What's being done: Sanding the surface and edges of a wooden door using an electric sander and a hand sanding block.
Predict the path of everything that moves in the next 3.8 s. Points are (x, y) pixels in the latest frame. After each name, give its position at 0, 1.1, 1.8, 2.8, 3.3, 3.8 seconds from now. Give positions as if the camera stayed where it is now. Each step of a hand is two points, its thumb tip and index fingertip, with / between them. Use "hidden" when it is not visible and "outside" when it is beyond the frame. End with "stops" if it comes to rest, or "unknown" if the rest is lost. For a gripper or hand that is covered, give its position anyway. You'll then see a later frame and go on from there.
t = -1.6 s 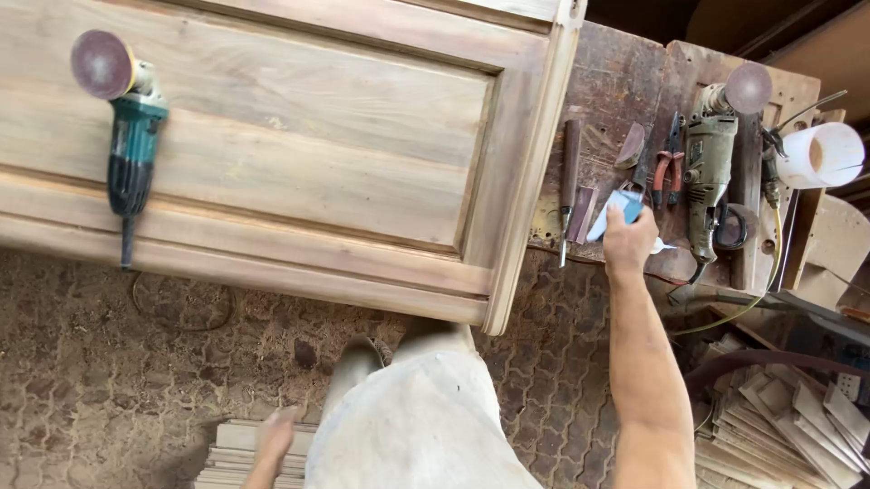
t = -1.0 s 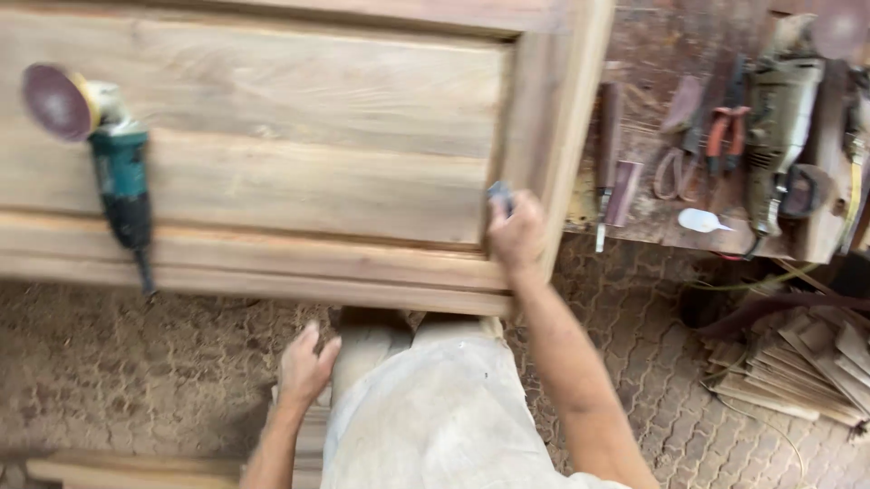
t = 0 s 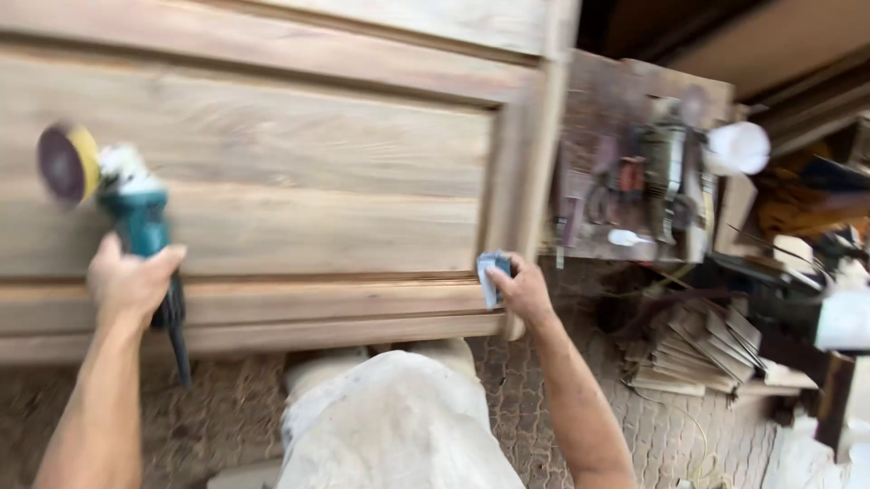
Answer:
blue and white sanding block: (493, 276) (594, 174) hidden hidden hidden hidden
teal angle grinder with sanding disc: (139, 217) (536, 165) hidden hidden hidden hidden
left hand: (175, 252)/(151, 244) (548, 208)/(543, 202) outside outside outside outside
right hand: (491, 275)/(496, 259) (583, 328)/(582, 321) (459, 417)/(477, 408) (124, 450)/(138, 438) (153, 339)/(173, 327) (25, 391)/(44, 384)

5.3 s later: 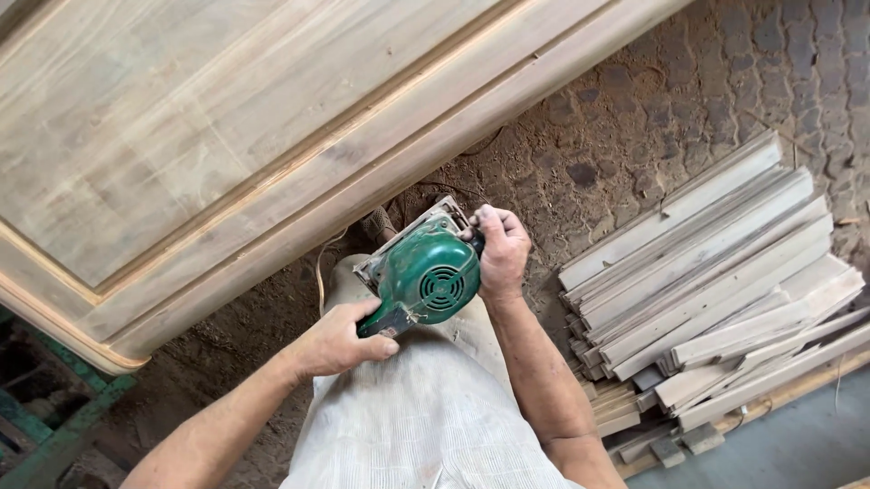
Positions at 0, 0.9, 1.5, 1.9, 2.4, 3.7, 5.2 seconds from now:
green electric pad sander: (427, 274) (414, 284) (424, 284) (463, 315) (451, 309) (395, 275) (449, 196)
left hand: (402, 349)/(389, 329) (379, 358)/(368, 339) (380, 358)/(375, 347) (387, 438)/(390, 360) (399, 406)/(387, 382) (367, 343)/(347, 311) (431, 252)/(423, 219)
right hand: (488, 205)/(481, 213) (469, 219)/(463, 226) (483, 211)/(475, 219) (558, 240)/(547, 233) (524, 250)/(523, 251) (434, 212)/(432, 220) (503, 120)/(502, 138)

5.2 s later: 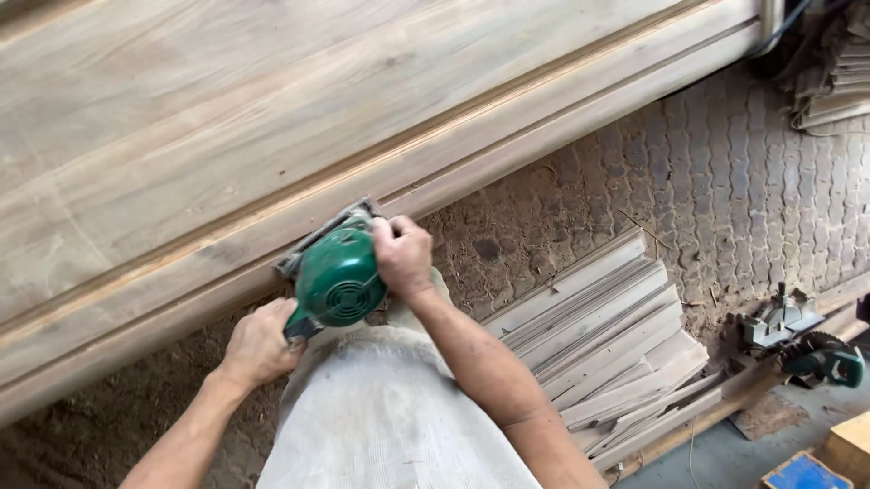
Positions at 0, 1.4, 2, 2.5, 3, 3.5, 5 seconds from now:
green electric pad sander: (337, 276) (612, 150) (668, 137) (719, 123) (719, 148) (705, 163) (633, 200)
left hand: (306, 341)/(301, 306) (582, 204)/(574, 172) (648, 187)/(638, 158) (653, 175)/(646, 157) (672, 204)/(666, 181) (666, 211)/(664, 202) (590, 259)/(579, 239)
right hand: (375, 224)/(376, 238) (737, 81)/(719, 89) (836, 89)/(847, 80) (784, 90)/(777, 92) (775, 114)/(771, 118) (758, 139)/(761, 138) (698, 172)/(702, 174)

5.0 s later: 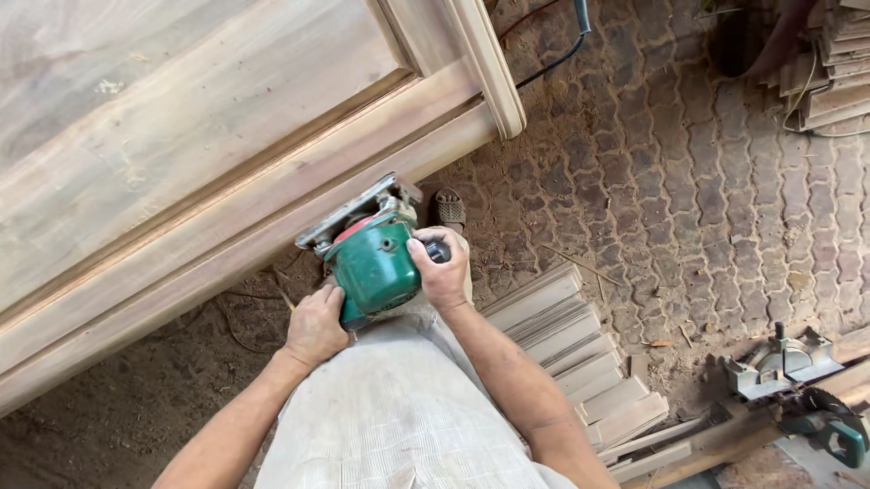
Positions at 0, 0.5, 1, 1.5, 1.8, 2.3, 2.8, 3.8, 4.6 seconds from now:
green electric pad sander: (372, 264) (438, 227) (449, 229) (404, 245) (346, 278) (428, 232) (363, 262) (278, 283) (429, 190)
left hand: (355, 321)/(341, 300) (409, 297)/(400, 266) (426, 288)/(413, 267) (379, 298)/(368, 284) (327, 328)/(313, 312) (397, 280)/(388, 269) (329, 308)/(326, 301) (259, 343)/(246, 324) (387, 268)/(378, 247)
right hand: (407, 240)/(420, 240) (479, 202)/(490, 200) (492, 206)/(501, 203) (444, 222)/(451, 221) (383, 255)/(394, 249) (493, 201)/(491, 206) (418, 227)/(418, 232) (329, 247)/(326, 257) (492, 125)/(479, 140)

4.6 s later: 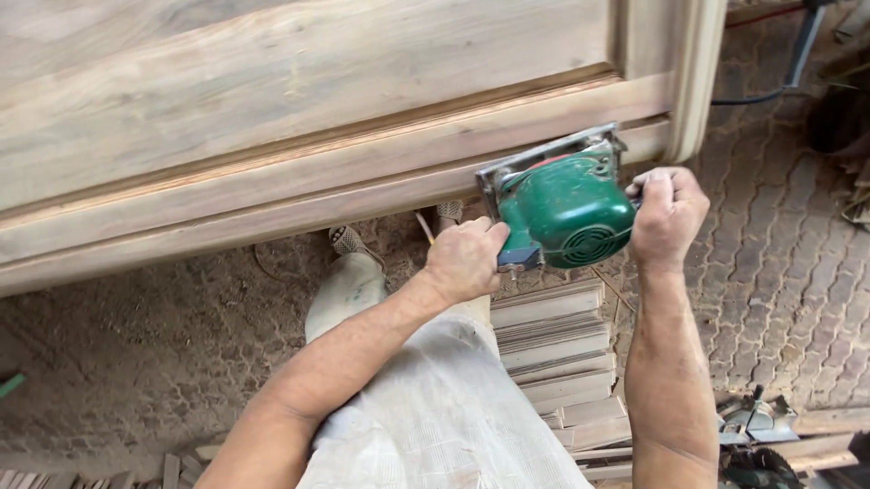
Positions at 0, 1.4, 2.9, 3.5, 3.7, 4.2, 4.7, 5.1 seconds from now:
green electric pad sander: (568, 208) (470, 228) (209, 228) (251, 235) (344, 247) (253, 256) (130, 241) (222, 234)
left hand: (497, 264)/(497, 243) (402, 272)/(403, 244) (155, 274)/(157, 255) (201, 276)/(202, 257) (281, 288)/(285, 263) (211, 294)/(210, 273) (81, 286)/(90, 263) (155, 269)/(163, 245)
right hand: (655, 171)/(635, 180) (549, 211)/(533, 218) (239, 188)/(251, 196) (292, 214)/(291, 215) (391, 228)/(397, 232) (272, 242)/(284, 243) (141, 220)/(158, 221) (266, 215)/(276, 217)

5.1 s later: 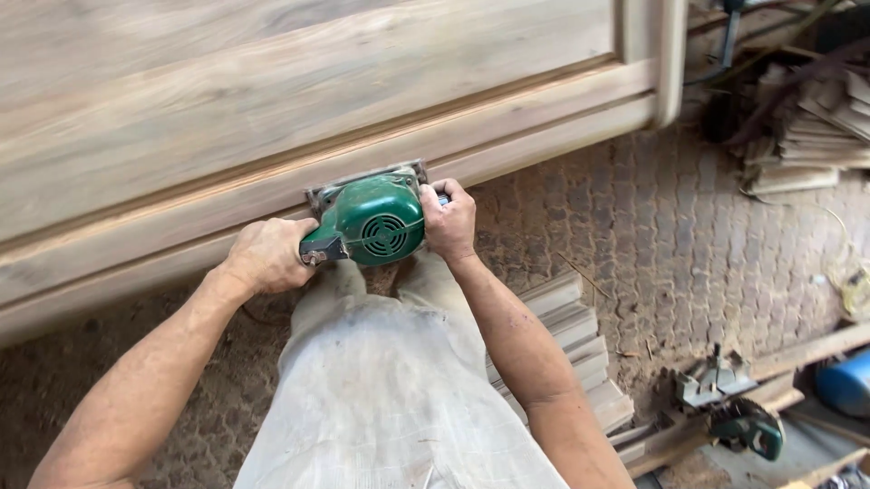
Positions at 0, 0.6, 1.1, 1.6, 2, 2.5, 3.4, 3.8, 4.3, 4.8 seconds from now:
green electric pad sander: (374, 219) (489, 190) (616, 167) (626, 164) (618, 171) (586, 194) (458, 233) (468, 218) (436, 226) (272, 282)
left hand: (308, 267)/(307, 246) (438, 244)/(429, 213) (565, 232)/(560, 204) (576, 212)/(576, 194) (570, 212)/(572, 206) (541, 231)/(544, 223) (409, 280)/(412, 268) (421, 280)/(419, 253) (389, 280)/(382, 267) (227, 342)/(222, 325)
right hand: (421, 190)/(424, 193) (533, 159)/(533, 164) (665, 134)/(664, 142) (672, 130)/(671, 140) (669, 137)/(670, 146) (648, 162)/(641, 170) (495, 209)/(499, 209) (511, 182)/(515, 185) (483, 189)/(480, 196) (307, 243)/(313, 248)

